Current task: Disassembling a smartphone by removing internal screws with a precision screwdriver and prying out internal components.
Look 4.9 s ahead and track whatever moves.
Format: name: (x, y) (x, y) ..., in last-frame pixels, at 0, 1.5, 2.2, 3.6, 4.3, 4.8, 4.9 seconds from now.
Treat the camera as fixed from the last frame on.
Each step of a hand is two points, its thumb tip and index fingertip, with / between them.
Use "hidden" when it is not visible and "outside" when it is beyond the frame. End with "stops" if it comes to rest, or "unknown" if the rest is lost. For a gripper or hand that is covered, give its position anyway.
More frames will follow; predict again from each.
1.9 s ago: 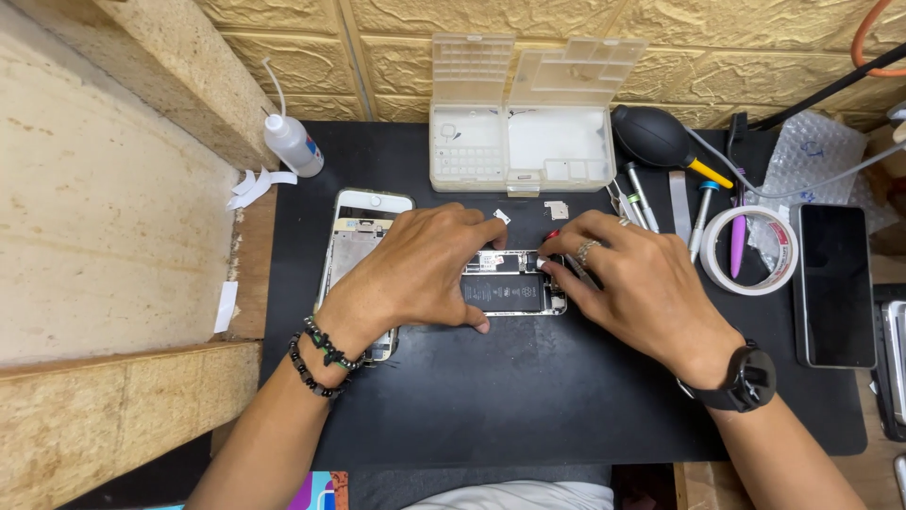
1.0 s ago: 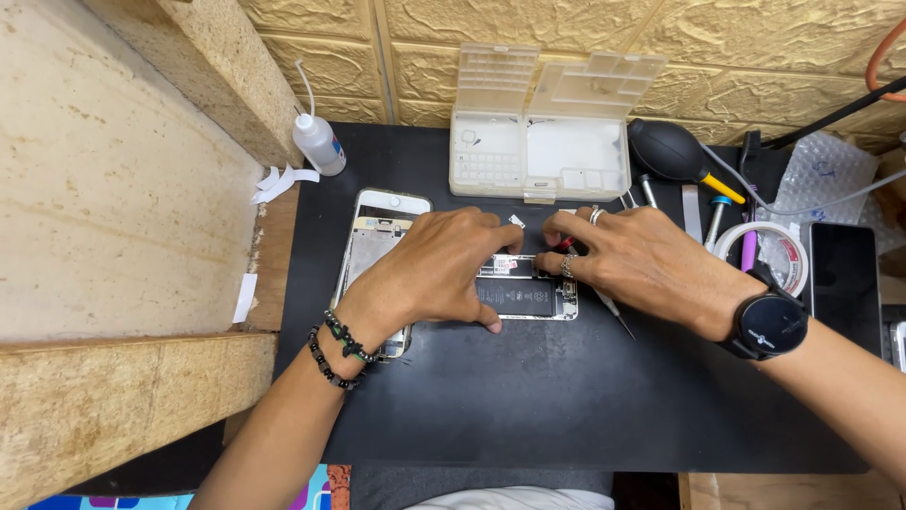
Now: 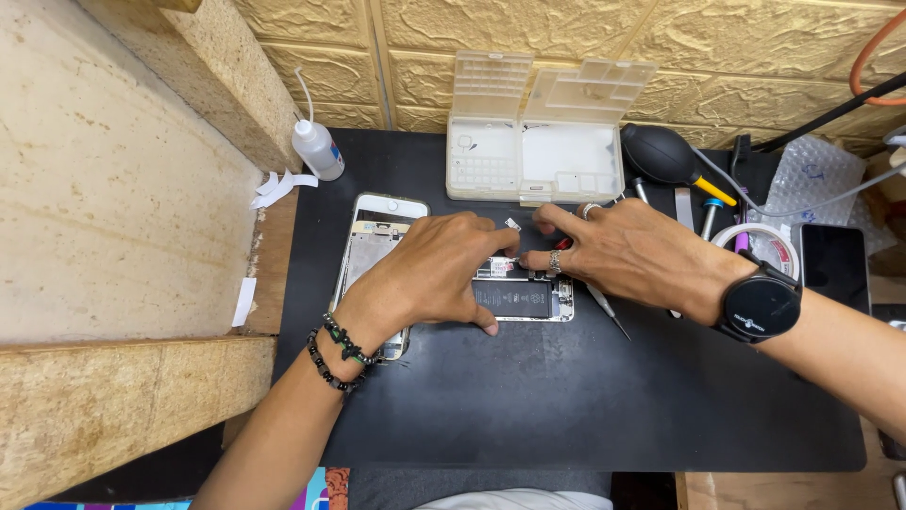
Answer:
black phone battery: (511, 297) (492, 301) (494, 292) stops
left hand: (490, 334)/(506, 250) (466, 314)/(456, 240) (467, 299)/(474, 226) stops
right hand: (571, 267)/(525, 264) (522, 365)/(548, 287) (550, 306)/(543, 282) (546, 298)/(541, 288) (553, 297)/(550, 294) (547, 305)/(539, 285) (551, 303)/(536, 285)

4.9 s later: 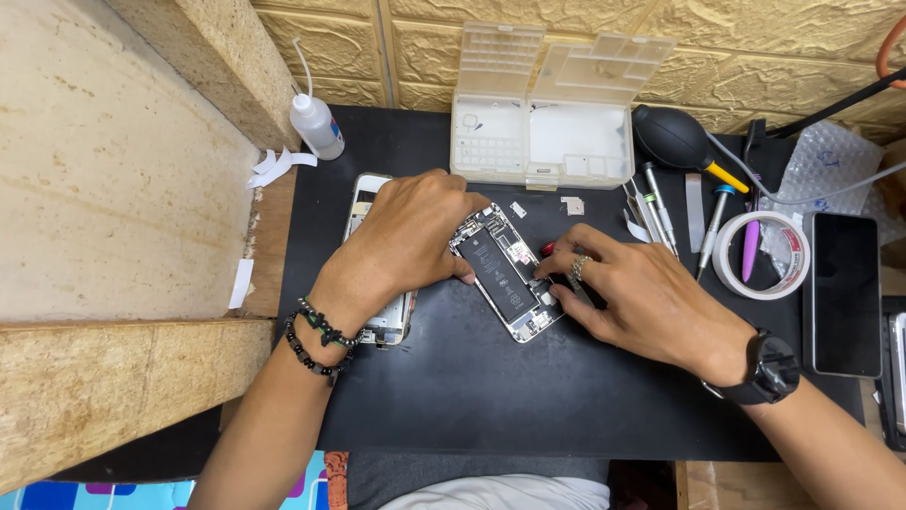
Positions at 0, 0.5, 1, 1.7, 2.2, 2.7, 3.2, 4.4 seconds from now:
opened smartphone chassis: (505, 273) (505, 274) (515, 274) (513, 272) (527, 275) stops
black phone battery: (497, 276) (497, 276) (497, 276) (517, 294) (521, 284) stops
red-capped precision screwdriver: (583, 292) (583, 292) (583, 292) (583, 292) (594, 289) (609, 288) stops
left hand: (470, 284)/(484, 208) (470, 285)/(481, 210) (513, 298)/(529, 275) (517, 289)/(536, 281) (504, 331)/(526, 244) (492, 314)/(509, 214) (490, 328)/(505, 232) (492, 324)/(500, 244)
right hand: (555, 290)/(540, 272) (541, 286)/(542, 278) (539, 311)/(556, 277) (517, 336)/(575, 271) (538, 332)/(571, 263) (557, 329)/(575, 254) (564, 283)/(570, 247) (567, 260)/(558, 254)

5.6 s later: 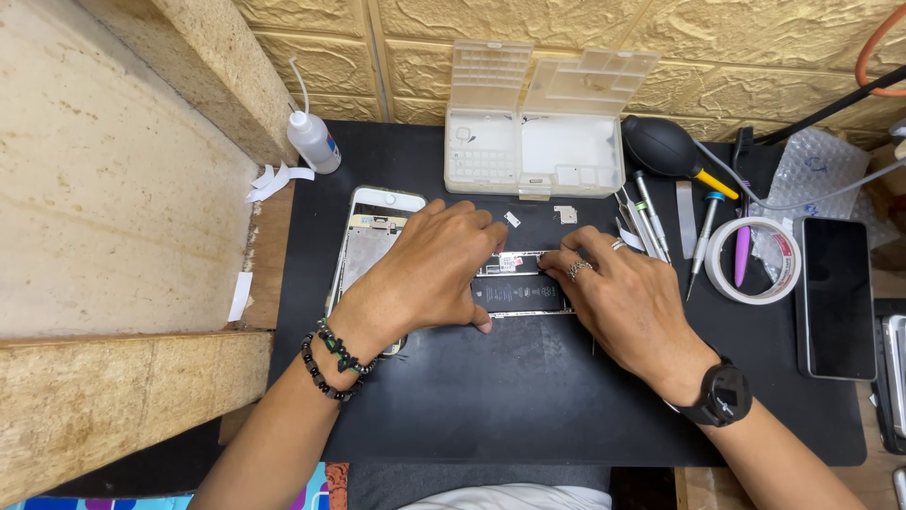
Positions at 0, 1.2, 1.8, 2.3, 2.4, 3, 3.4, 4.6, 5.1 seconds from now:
right hand: (557, 264)/(553, 262) (567, 269)/(559, 257) (559, 278)/(547, 267) (546, 289)/(539, 267) (543, 290)/(541, 263) (553, 274)/(548, 264) (579, 301)/(572, 270) (556, 302)/(560, 278) (554, 304)/(543, 258)

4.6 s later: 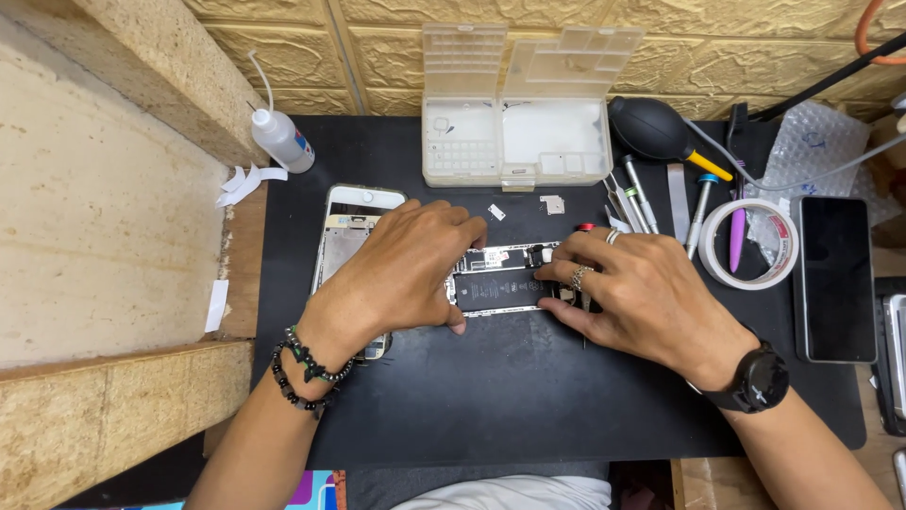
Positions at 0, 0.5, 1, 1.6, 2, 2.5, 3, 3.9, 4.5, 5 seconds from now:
left hand: (457, 338)/(469, 255) (458, 339)/(471, 254) (458, 339)/(471, 254) (459, 338)/(473, 251) (459, 338)/(472, 252) (460, 340)/(472, 253) (476, 337)/(483, 252) stops
right hand: (541, 300)/(544, 275) (539, 302)/(526, 255) (531, 294)/(521, 256) (533, 300)/(524, 261) (537, 307)/(544, 267) (539, 309)/(554, 256) (552, 253)/(550, 236) (548, 261)/(545, 255) (545, 297)/(556, 263) (548, 312)/(552, 273)

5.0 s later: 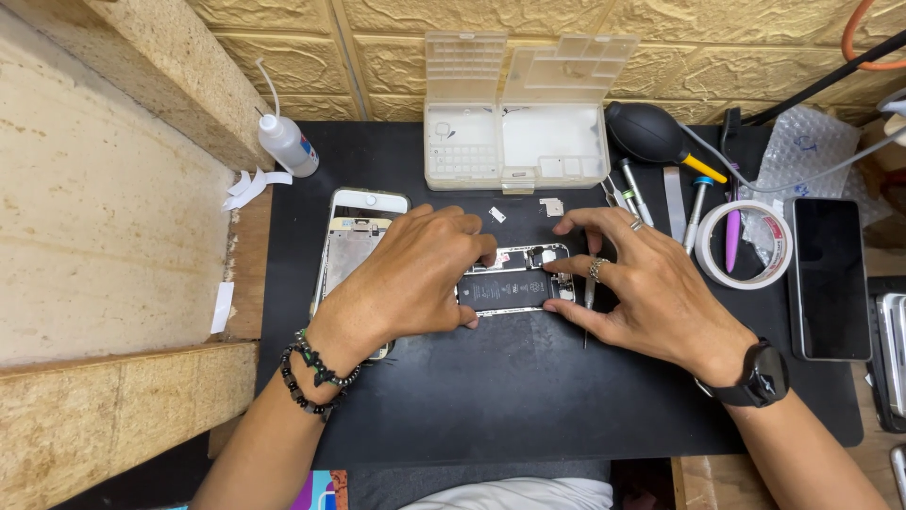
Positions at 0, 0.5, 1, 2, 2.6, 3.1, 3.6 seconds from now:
left hand: (472, 330)/(474, 269) (468, 333)/(485, 239) (468, 330)/(480, 254) (471, 332)/(468, 264) (469, 333)/(485, 266) (470, 332)/(488, 268) (487, 330)/(497, 270)
right hand: (547, 308)/(551, 269) (562, 293)/(555, 280) (558, 281)/(551, 283) (565, 279)/(549, 274) (563, 291)/(549, 278) (561, 298)/(550, 274) (543, 294)/(539, 268)

